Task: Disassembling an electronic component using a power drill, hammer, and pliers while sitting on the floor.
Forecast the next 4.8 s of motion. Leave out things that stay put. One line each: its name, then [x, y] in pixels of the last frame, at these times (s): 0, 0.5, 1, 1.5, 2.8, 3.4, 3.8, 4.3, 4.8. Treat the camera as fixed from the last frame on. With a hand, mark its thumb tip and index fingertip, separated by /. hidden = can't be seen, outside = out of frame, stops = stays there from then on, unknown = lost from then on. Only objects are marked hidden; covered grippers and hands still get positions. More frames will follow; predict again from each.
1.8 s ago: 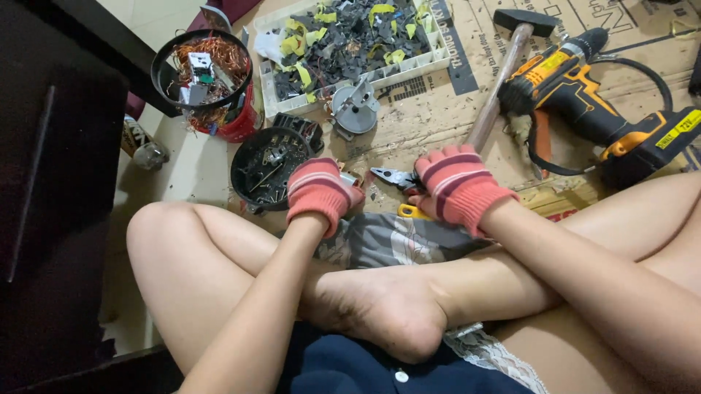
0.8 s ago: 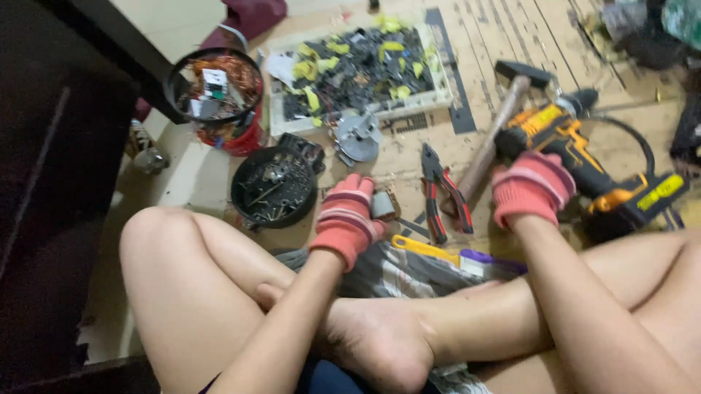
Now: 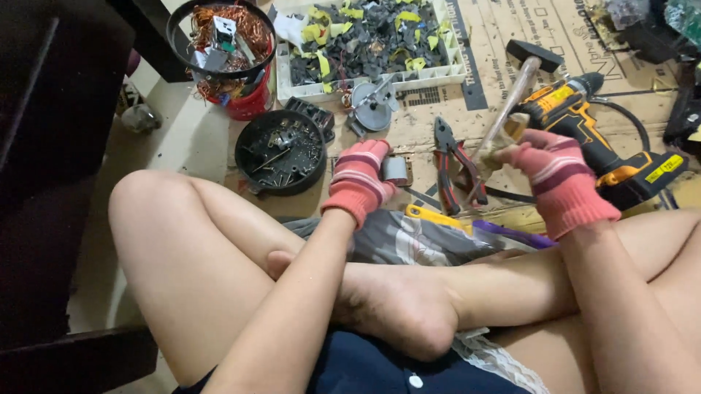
small transformer coil: [395, 170] [399, 174] [398, 175] [396, 175] [367, 173] stops
screwdriver with cloth-wrapped handle: [498, 148] [466, 149] [459, 148] [450, 137] [424, 128] [413, 130] [416, 124] [416, 123] [419, 139]
wooden-handled hammer: [508, 109] [508, 109] [508, 109] [508, 109] [508, 109] [502, 82] [600, 66] [543, 144] [541, 111]
left hand: [395, 189]/[387, 157] [396, 194]/[386, 148] [402, 191]/[399, 158] [403, 191]/[401, 159] [454, 122]/[450, 130] [436, 125]/[431, 135] [437, 113]/[423, 135] [434, 119]/[430, 131] [438, 140]/[438, 141]
right hand: [497, 155]/[498, 151] [468, 140]/[461, 138] [442, 145]/[445, 136] [433, 149]/[428, 141] [502, 151]/[500, 148] [465, 77]/[465, 81] [565, 100]/[553, 92] [502, 133]/[509, 117] [472, 150]/[466, 93]

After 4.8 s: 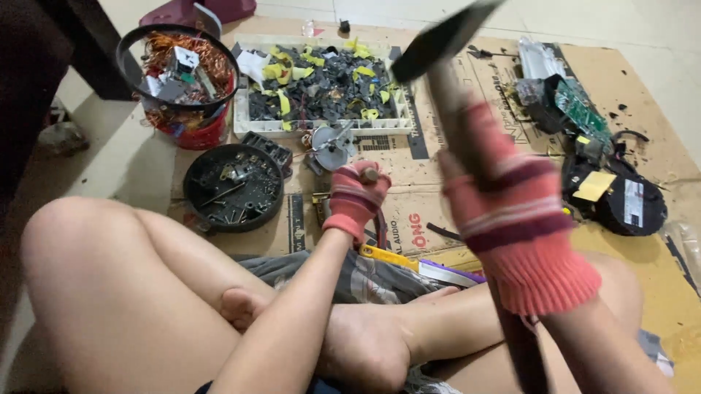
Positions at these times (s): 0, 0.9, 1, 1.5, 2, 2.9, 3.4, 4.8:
small transformer coil: [322, 205] [322, 205] [335, 196] [331, 189] [337, 186] [323, 212] [333, 203] [341, 184]
screwdriver with cloth-wrapped handle: [370, 176] [344, 165] [302, 154] [287, 177] [290, 175] [281, 191] [295, 190] [324, 199]
wooden-handled hammer: [482, 181] [444, 222] [469, 215] [454, 278] [450, 267] stops
left hand: [387, 179]/[387, 180] [367, 170]/[369, 160] [355, 155]/[354, 149] [244, 150]/[256, 180] [238, 149]/[257, 174] [248, 167]/[259, 183] [249, 166]/[268, 185] [332, 226]/[323, 207]
right hand: [424, 201]/[420, 152] [413, 200]/[406, 142] [436, 192]/[439, 141] [422, 224]/[426, 205] [346, 225]/[360, 171] [327, 201]/[329, 196] [338, 191]/[337, 197] [338, 210]/[357, 187]

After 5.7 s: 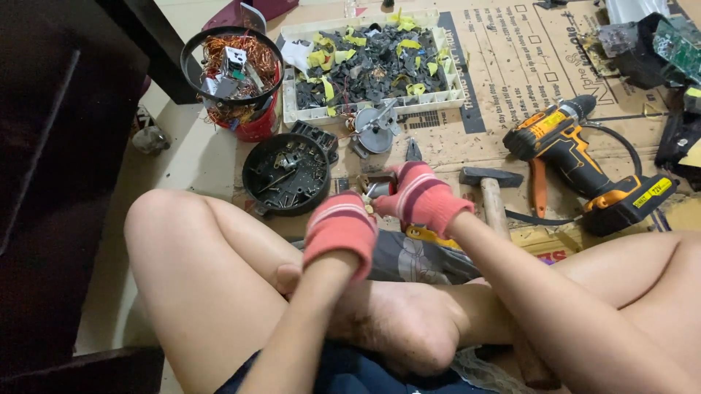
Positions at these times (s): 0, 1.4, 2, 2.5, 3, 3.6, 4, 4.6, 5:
small transformer coil: [378, 187] [388, 180] [392, 177] [386, 173] [387, 154] [391, 164] [403, 174] [474, 133] [465, 132]
screwdriver with cloth-wrapped handle: [367, 206] [341, 192] [333, 224] stops
wooden-handled hammer: [502, 243] [502, 243] [502, 243] [502, 243] [502, 243] [502, 243] [502, 243] [546, 252] [547, 173]
left hand: [371, 226]/[368, 217] [377, 205]/[369, 202] [401, 177]/[395, 180] [389, 171]/[386, 178] [381, 166]/[381, 176] [415, 195]/[367, 119] [404, 202]/[391, 157] [458, 163]/[445, 129] [430, 186]/[422, 149]
right hand: [373, 208]/[373, 187] [392, 194]/[392, 176] [409, 181]/[409, 178] [401, 180]/[409, 173] [402, 177]/[406, 153] [386, 157]/[393, 152] [415, 175]/[415, 169] [489, 209]/[505, 197] [483, 176]/[500, 143]

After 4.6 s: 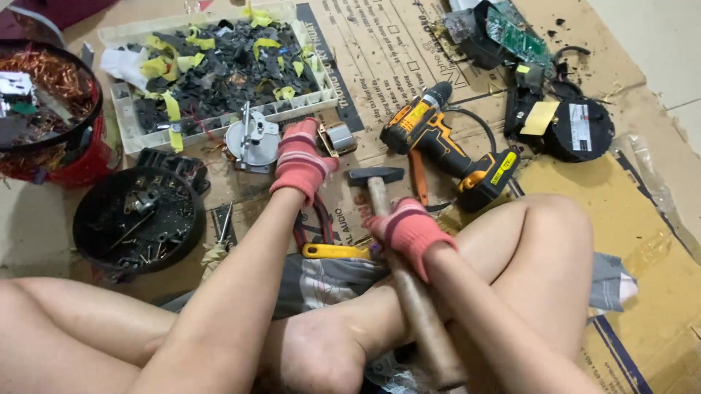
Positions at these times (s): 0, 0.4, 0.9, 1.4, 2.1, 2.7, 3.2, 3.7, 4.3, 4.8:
small transformer coil: [337, 138] [315, 148] [315, 148] [315, 148] [315, 148] [315, 148] [315, 148] [315, 148] [315, 148] [340, 152]
wooden-handled hammer: [405, 268] [391, 197] [395, 162] [377, 215] [400, 194] [404, 125] [406, 214] [420, 195] [405, 139] [469, 249]
left hand: [338, 164]/[318, 130] [310, 197]/[293, 159] [287, 224]/[278, 208] [285, 223]/[276, 210] [275, 219]/[271, 207] [276, 221]/[274, 209] [278, 218]/[277, 209] [279, 215]/[275, 214] [276, 217]/[272, 215] [359, 162]/[340, 143]
right hand: [368, 212]/[383, 194] [352, 184]/[363, 144] [369, 160]/[373, 129] [351, 115]/[367, 86] [373, 147]/[366, 111] [386, 128]/[380, 105] [372, 150]/[358, 120] [386, 151]/[372, 111] [397, 48]/[395, 37] [436, 185]/[436, 197]

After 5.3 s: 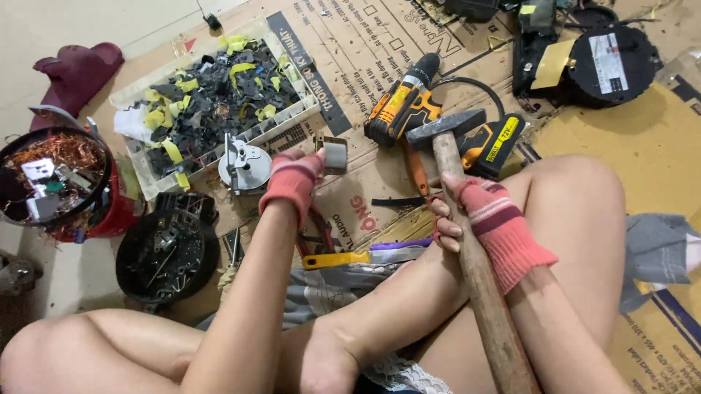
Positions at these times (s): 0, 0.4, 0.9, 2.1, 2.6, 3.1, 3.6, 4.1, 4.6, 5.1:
small transformer coil: [332, 155] [327, 152] [329, 160] [319, 150] [312, 160] [291, 165] [294, 161] [240, 200] [240, 200] [326, 178]
wooden-handled hammer: [473, 250] [469, 241] [465, 243] [457, 243] [422, 236] [421, 221] [412, 213] [386, 198] [375, 150] [444, 221]
left hand: [327, 155]/[308, 154] [308, 154]/[342, 169] [306, 153]/[347, 179] [292, 189]/[309, 156] [320, 174]/[310, 143] [313, 179]/[306, 139] [322, 185]/[300, 142] [281, 245]/[273, 233] [282, 242]/[268, 222] [358, 193]/[340, 166]
right hand: [444, 172]/[431, 183] [436, 169]/[419, 183] [433, 171]/[419, 188] [409, 196]/[407, 190] [382, 197]/[416, 156] [382, 193]/[384, 135] [372, 187]/[380, 143] [333, 169]/[332, 131] [330, 75]/[332, 79] [413, 172]/[416, 132]

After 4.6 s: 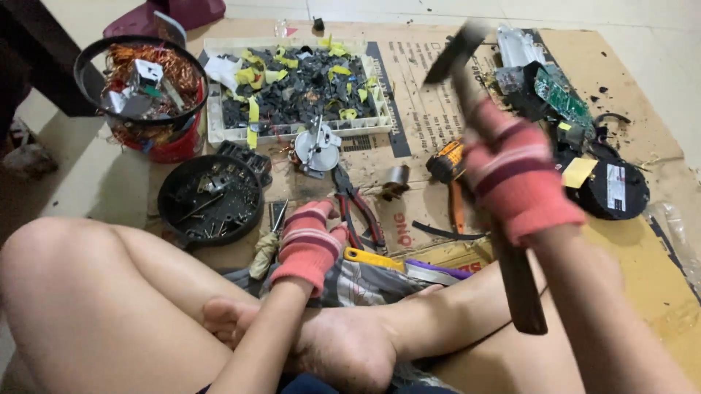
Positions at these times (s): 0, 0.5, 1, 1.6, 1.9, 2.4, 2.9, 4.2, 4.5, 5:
small transformer coil: [394, 182] [431, 188] [397, 167] [370, 168] stops
wooden-handled hammer: [495, 181] [513, 256] [516, 277] [485, 264] [467, 243] [414, 232] [418, 171] [422, 218] [483, 173] [488, 248]
left hand: [343, 229]/[330, 208] [415, 214]/[408, 186] [389, 195]/[383, 167] [369, 183]/[363, 166] [360, 196]/[356, 186] [312, 216]/[309, 214] [309, 209]/[307, 206] [316, 215]/[312, 215] [313, 217]/[310, 216] [376, 205]/[354, 180]
right hand: [490, 114]/[486, 118] [504, 209]/[507, 182] [503, 229]/[506, 207] [468, 234]/[474, 209] [444, 202]/[446, 176] [393, 202]/[398, 175] [474, 123]/[441, 93] [417, 124]/[425, 140] [438, 163]/[451, 174] [467, 214]/[464, 218]

